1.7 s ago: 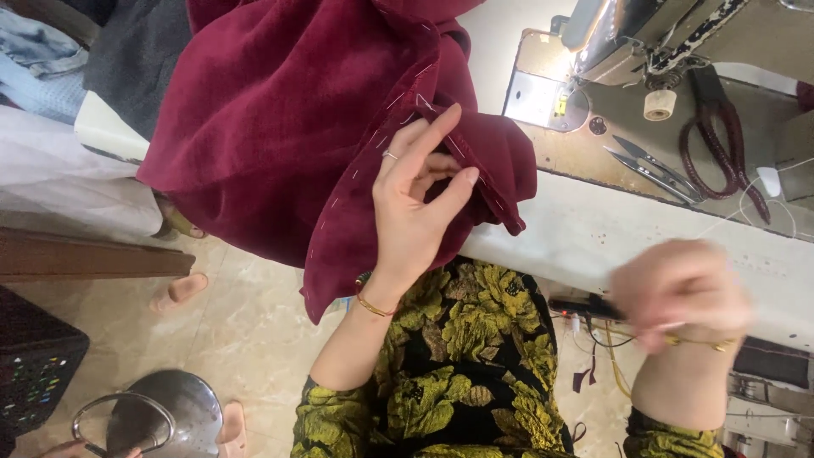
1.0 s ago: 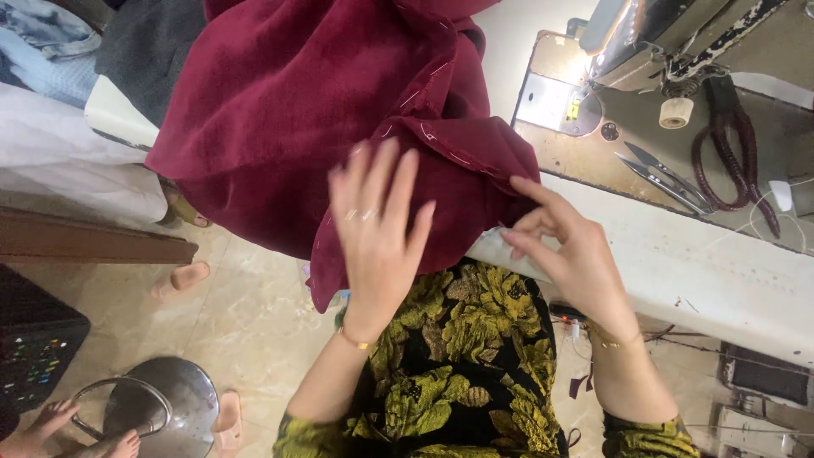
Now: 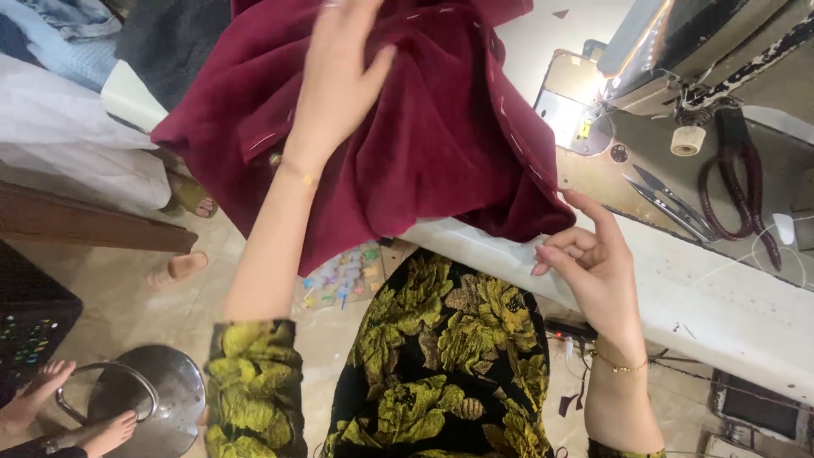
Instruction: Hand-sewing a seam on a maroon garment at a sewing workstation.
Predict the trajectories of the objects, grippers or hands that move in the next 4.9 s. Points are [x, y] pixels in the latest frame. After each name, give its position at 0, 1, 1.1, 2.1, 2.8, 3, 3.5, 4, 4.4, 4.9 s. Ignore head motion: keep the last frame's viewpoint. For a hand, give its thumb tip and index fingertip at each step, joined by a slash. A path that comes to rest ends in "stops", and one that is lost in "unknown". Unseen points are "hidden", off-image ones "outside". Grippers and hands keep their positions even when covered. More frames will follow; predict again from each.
maroon garment: [362, 127] [385, 110] [380, 111] [357, 130] [364, 127] [364, 126] [372, 121] stops
sewing needle with thread: [537, 246] [583, 308] hidden hidden [516, 223] [515, 212] [517, 210] [519, 214] [518, 219] [519, 221]
left hand: [384, 50]/outside [521, 191]/[534, 182] [513, 199]/[526, 175] [494, 210]/[490, 179] [494, 205]/[481, 172] [497, 205]/[485, 172] [501, 208]/[491, 176] [506, 211]/[498, 181] [504, 221]/[499, 190] [507, 225]/[500, 190]
right hand: [543, 251]/[566, 193] [597, 310]/[591, 282] [630, 295]/[633, 253] unknown

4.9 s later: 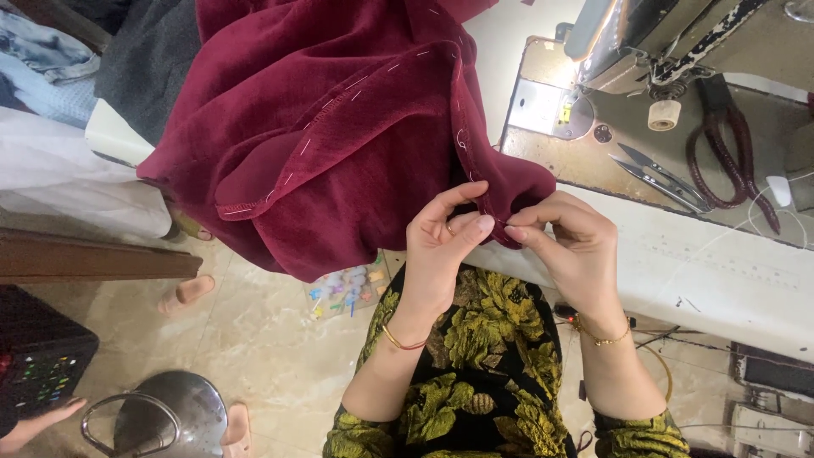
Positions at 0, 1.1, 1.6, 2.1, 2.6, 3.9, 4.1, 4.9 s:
sewing needle with thread: [501, 223] hidden hidden hidden [504, 232] [515, 228] [515, 234] hidden
left hand: [490, 227]/[480, 192] [491, 217]/[481, 186] [488, 217]/[476, 186] [480, 212]/[464, 177] [493, 222]/[474, 176] [510, 234]/[503, 196] [510, 237]/[500, 198] [492, 218]/[474, 183]
right hand: [505, 228]/[510, 218] [593, 216]/[582, 225] [645, 218]/[638, 231] [805, 220]/[811, 222] [519, 240]/[514, 231] [521, 228]/[523, 225] [526, 229]/[525, 232] unknown

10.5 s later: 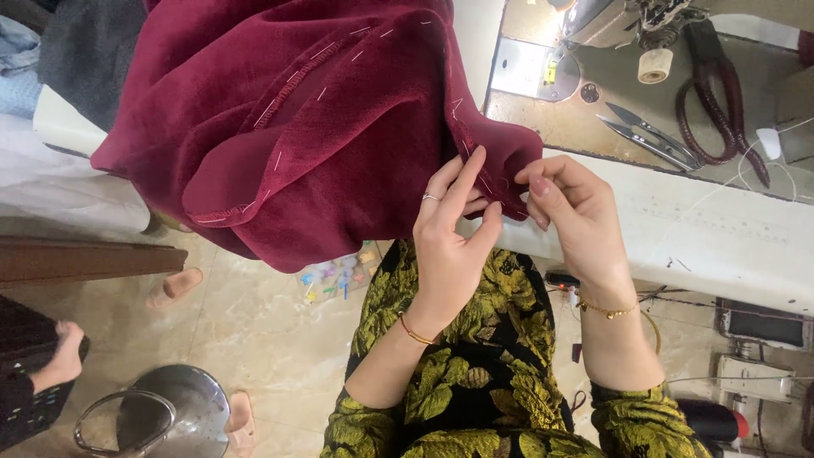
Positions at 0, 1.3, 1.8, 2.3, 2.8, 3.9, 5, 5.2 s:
sewing needle with thread: [524, 182] [503, 199] [490, 195] [490, 192] [519, 190] [529, 214] [500, 198] [494, 191]
left hand: [495, 205]/[481, 151] [495, 198]/[502, 190] [484, 189]/[491, 183] [484, 187]/[491, 184] [475, 187]/[485, 168] [484, 200]/[468, 159] [475, 194]/[451, 141] [475, 192]/[450, 141]
right hand: [533, 176]/[520, 179] [505, 198]/[510, 191] [489, 200]/[495, 192] [495, 194]/[496, 193] [525, 192]/[519, 181] [535, 209]/[531, 212] [506, 201]/[507, 190] [506, 195]/[503, 184]

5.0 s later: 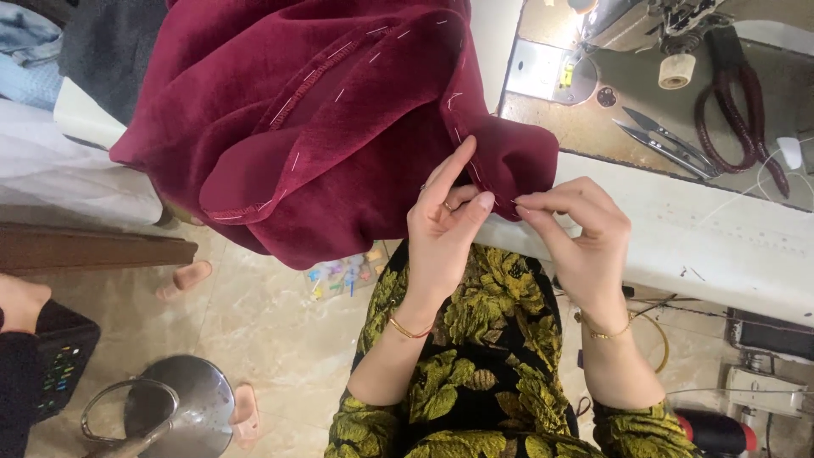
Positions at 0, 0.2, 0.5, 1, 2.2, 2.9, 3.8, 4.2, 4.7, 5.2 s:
maroon garment: [328, 126] [329, 124] [329, 122] [332, 119] [334, 118] [335, 107] [328, 117] [330, 119] stops
sewing needle with thread: [513, 202] [507, 195] [504, 195] [506, 197] [521, 208] [508, 198] [527, 213] [534, 220] [516, 215] [515, 213]
left hand: [488, 198]/[465, 144] [488, 196]/[465, 144] [488, 196]/[466, 147] [491, 198]/[468, 149] [503, 205]/[488, 152] [514, 206]/[502, 164] [485, 195]/[458, 149] [492, 204]/[494, 200] [498, 207]/[495, 178] [501, 207]/[496, 176]
right hand: [519, 206]/[520, 194] [519, 200]/[516, 189] [519, 200]/[512, 189] [525, 202]/[514, 191] [535, 211]/[539, 205] [520, 211]/[518, 198] outside [556, 224]/[551, 219] [526, 223]/[522, 215] [527, 222]/[521, 212]

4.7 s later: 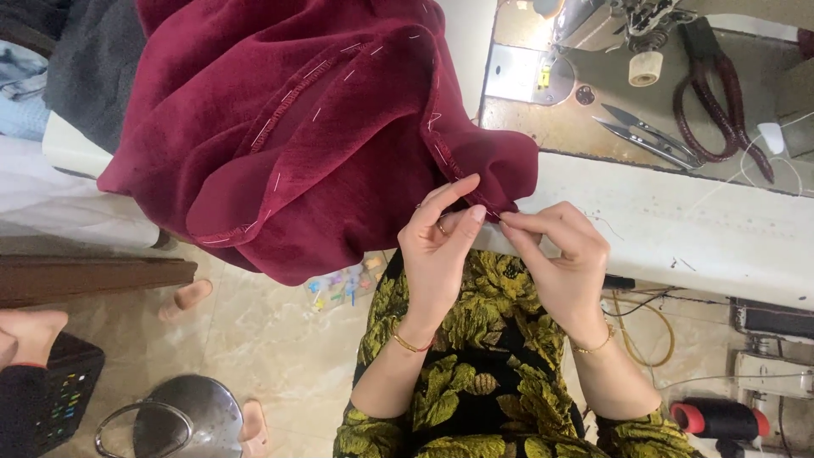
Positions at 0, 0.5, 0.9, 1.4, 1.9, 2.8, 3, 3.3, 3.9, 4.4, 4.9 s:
sewing needle with thread: [496, 218] [496, 215] [497, 220] [500, 214] [511, 214] [529, 215] [506, 205] [500, 207] [500, 206] [502, 211] [503, 214]
left hand: [477, 211]/[472, 182] [481, 211]/[474, 181] [484, 217]/[475, 187] [497, 218]/[494, 187] [463, 205]/[448, 170] [486, 210]/[473, 176] [484, 208]/[469, 174] [485, 207]/[468, 173] [485, 209]/[468, 175] [485, 212]/[469, 178] [486, 216]/[472, 181]
right hand: [507, 225]/[502, 217] [508, 224]/[501, 215] [508, 226]/[505, 218] [507, 215]/[504, 210] [772, 198]/[770, 193] [547, 210]/[546, 207] [522, 211]/[517, 202] [515, 208]/[508, 203] [516, 210]/[510, 205] [512, 212]/[506, 207] [510, 214]/[509, 204]

